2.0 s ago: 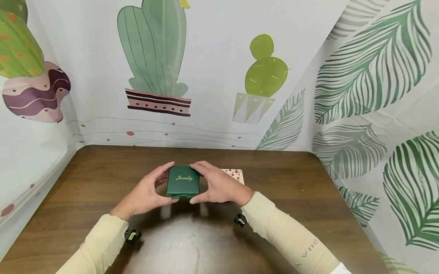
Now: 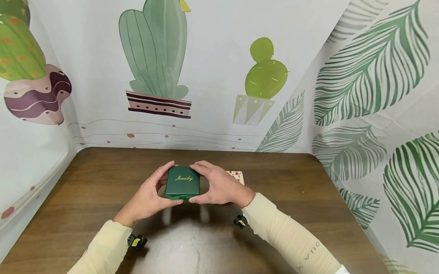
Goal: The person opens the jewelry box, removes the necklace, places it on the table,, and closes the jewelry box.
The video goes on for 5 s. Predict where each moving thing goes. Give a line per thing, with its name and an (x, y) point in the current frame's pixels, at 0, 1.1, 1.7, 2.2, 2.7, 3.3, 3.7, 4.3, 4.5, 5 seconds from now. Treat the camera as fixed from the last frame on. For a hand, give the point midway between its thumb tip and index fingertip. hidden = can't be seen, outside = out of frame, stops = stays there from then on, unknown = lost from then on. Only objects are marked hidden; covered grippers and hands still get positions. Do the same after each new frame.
left hand: (180, 182) (178, 182) (177, 183) (176, 183) (175, 182) (173, 183) (173, 184) (171, 185) (170, 186) (167, 186)

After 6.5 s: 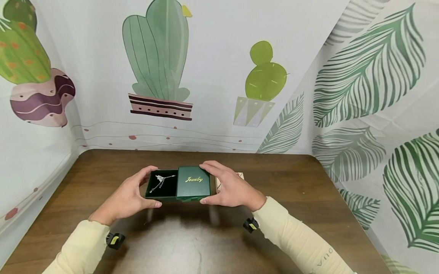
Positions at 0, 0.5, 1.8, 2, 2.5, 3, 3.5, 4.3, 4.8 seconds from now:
green jewelry box tray with black lining: (162, 184) (160, 184) (157, 186) (157, 188) (156, 189) (154, 190) stops
silver necklace: (160, 180) (158, 180) (155, 182) (155, 183) (154, 184) (152, 185) (150, 187) stops
left hand: (161, 186) (159, 187) (155, 187) (154, 187) (154, 190) (153, 192) (151, 194) stops

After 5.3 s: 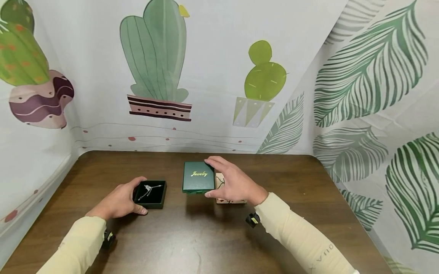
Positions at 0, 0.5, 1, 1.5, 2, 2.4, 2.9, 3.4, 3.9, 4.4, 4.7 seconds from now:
green jewelry box cover with gold lettering: (199, 177) (196, 173) (195, 172) (194, 176) (192, 180) (192, 183) (190, 185) (191, 187) (193, 190) stops
right hand: (206, 178) (204, 174) (203, 173) (201, 177) (200, 180) (198, 183) (197, 185) (197, 188) (199, 190) stops

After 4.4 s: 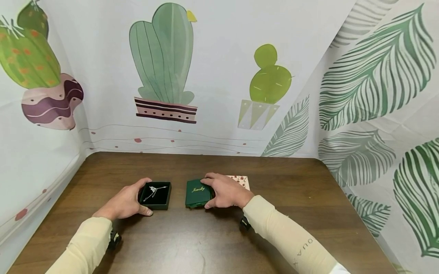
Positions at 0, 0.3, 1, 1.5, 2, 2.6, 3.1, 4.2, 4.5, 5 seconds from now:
silver necklace: (154, 190) (153, 190) (153, 190) (153, 190) (153, 190) (153, 190) (153, 190) (153, 191) (153, 191) (147, 197)
right hand: (204, 194) (204, 193) (206, 197) (206, 199) (206, 201) (202, 197) (197, 188) (171, 195) (162, 199) (152, 200)

